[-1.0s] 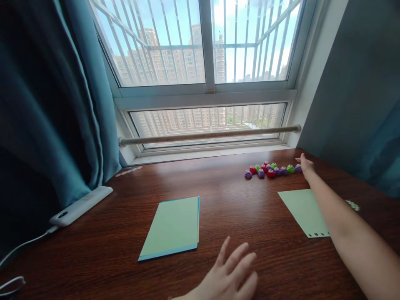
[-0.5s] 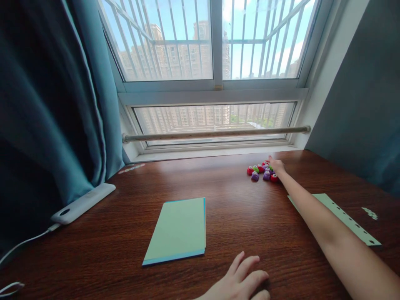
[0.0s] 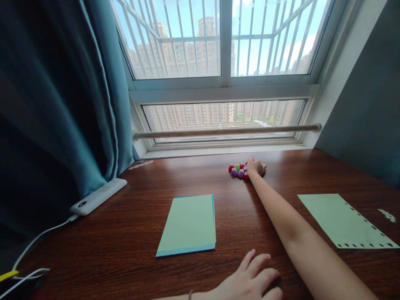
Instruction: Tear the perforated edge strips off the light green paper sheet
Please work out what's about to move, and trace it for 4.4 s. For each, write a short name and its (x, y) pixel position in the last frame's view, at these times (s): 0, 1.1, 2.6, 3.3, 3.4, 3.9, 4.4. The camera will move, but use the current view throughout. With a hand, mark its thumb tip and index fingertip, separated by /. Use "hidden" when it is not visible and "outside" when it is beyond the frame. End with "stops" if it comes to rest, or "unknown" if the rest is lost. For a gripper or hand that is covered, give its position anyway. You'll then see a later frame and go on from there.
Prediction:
light green paper sheet with punched edges: (342, 221) hidden (256, 228) stops
bunch of small colorful craft punches: (244, 171) (233, 170) stops
left hand: outside/(278, 292) outside/(280, 294) (258, 269)/(252, 238) (254, 265)/(259, 237) (254, 265)/(257, 236) (257, 266)/(262, 238) (255, 264)/(262, 239)

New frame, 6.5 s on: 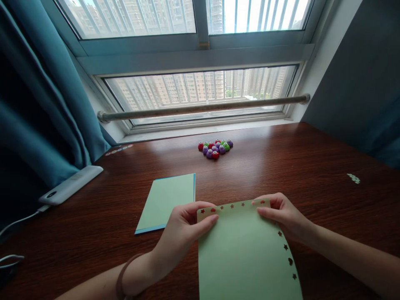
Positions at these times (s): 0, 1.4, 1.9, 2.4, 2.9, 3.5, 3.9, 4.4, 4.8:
light green paper sheet with punched edges: (246, 254) (235, 236) (221, 262) (221, 245) (217, 234) (225, 188) (233, 201) (234, 265) (232, 223)
left hand: (218, 218)/(218, 214) (223, 229)/(229, 230) (212, 229)/(213, 235) (209, 228)/(213, 231) (210, 235)/(221, 233) (203, 223)/(218, 213) (213, 216)/(220, 214) (206, 209)/(202, 228) (204, 201)/(201, 204)
right hand: (258, 210)/(251, 210) (281, 250)/(263, 242) (246, 237)/(237, 217) (221, 225)/(218, 230) (224, 231)/(229, 239) (272, 204)/(258, 199) (266, 202)/(259, 201) (260, 204)/(270, 212) (249, 193)/(255, 197)

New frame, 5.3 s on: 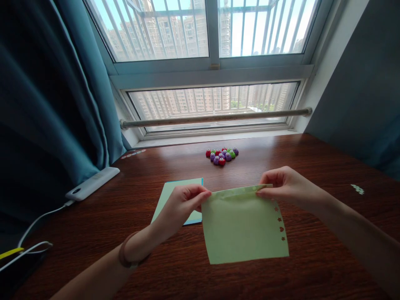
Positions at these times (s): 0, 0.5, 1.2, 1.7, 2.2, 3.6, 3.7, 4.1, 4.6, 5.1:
light green paper sheet with punched edges: (244, 226) (235, 225) (240, 230) (238, 216) (230, 228) (238, 242) (233, 237) (238, 224) (238, 223) (240, 257)
left hand: (214, 195)/(213, 201) (215, 195)/(217, 199) (210, 194)/(213, 189) (208, 195)/(215, 189) (222, 215)/(220, 218) (225, 220)/(223, 224) (223, 213)/(221, 218) (212, 199)/(212, 201) (210, 197)/(212, 201) (221, 218)/(225, 229)
right hand: (255, 194)/(260, 197) (249, 185)/(247, 193) (257, 190)/(251, 188) (258, 200)/(246, 201) (244, 220)/(233, 217) (239, 220)/(242, 228) (241, 211)/(243, 220) (250, 200)/(251, 207) (257, 204)/(258, 208) (247, 217)/(248, 220)

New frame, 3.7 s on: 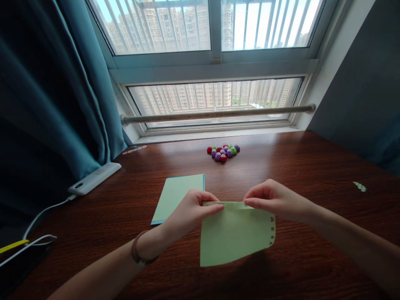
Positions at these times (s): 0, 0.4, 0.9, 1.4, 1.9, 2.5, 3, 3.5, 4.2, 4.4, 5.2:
light green paper sheet with punched edges: (236, 231) (241, 219) (241, 218) (244, 250) (238, 237) (237, 258) (235, 263) (237, 260) (242, 259) (238, 264) (243, 268)
left hand: (226, 208)/(224, 212) (216, 194)/(215, 196) (214, 192)/(215, 196) (224, 212)/(228, 223) (229, 213)/(228, 231) (234, 217)/(235, 231) (236, 222)/(231, 238) (237, 225)/(230, 236) (234, 217)/(233, 229) (234, 221)/(233, 234) (237, 222)/(234, 233)
right hand: (245, 206)/(246, 215) (254, 195)/(255, 202) (261, 199)/(262, 203) (251, 211)/(252, 215) (248, 189)/(246, 197) (239, 208)/(236, 217) (237, 214)/(234, 221) (238, 213)/(237, 225) (240, 207)/(233, 221) (236, 216)/(235, 223) (237, 217)/(241, 223)

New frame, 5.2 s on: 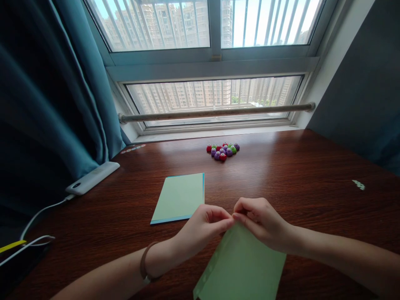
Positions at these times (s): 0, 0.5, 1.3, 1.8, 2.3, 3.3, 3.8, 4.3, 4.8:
light green paper sheet with punched edges: (242, 268) (242, 259) (245, 251) (244, 255) (256, 237) (247, 263) (240, 262) (231, 198) (235, 188)
left hand: (236, 222)/(234, 233) (235, 223)/(234, 232) (235, 225)/(232, 239) (236, 225)/(233, 243) (235, 221)/(224, 240) (238, 234)/(225, 250) (238, 233)/(225, 245) (209, 223)/(219, 209) (219, 221)/(228, 209)
right hand: (236, 217)/(240, 222) (240, 203)/(247, 212) (245, 195)/(251, 204) (245, 196)/(251, 204) (252, 180)/(258, 188) (240, 206)/(246, 212) (241, 205)/(245, 211) (272, 214)/(258, 211) (273, 205)/(264, 205)

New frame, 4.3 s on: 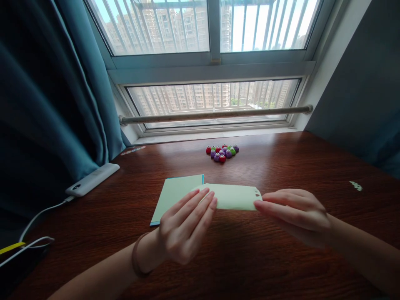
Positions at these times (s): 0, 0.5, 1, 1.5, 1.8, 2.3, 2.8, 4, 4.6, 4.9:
light green paper sheet with punched edges: (230, 197) (234, 188) (238, 203) (240, 204) (239, 203) (236, 200) (235, 198) (233, 193) (236, 188) (233, 186)
left hand: (209, 222)/(219, 209) (219, 221)/(228, 210) (236, 235)/(241, 228) (236, 233)/(239, 231) (232, 228)/(236, 226) (228, 222)/(234, 220) (224, 216)/(231, 216) (222, 212)/(228, 211) (219, 206)/(221, 208) (217, 205)/(220, 207)
right hand: (271, 212)/(256, 210) (272, 205)/(263, 205) (247, 231)/(242, 229) (246, 231)/(245, 234) (248, 227)/(245, 229) (251, 222)/(247, 223) (255, 218)/(249, 218) (258, 209)/(254, 211) (260, 202)/(257, 206) (262, 195)/(260, 199)

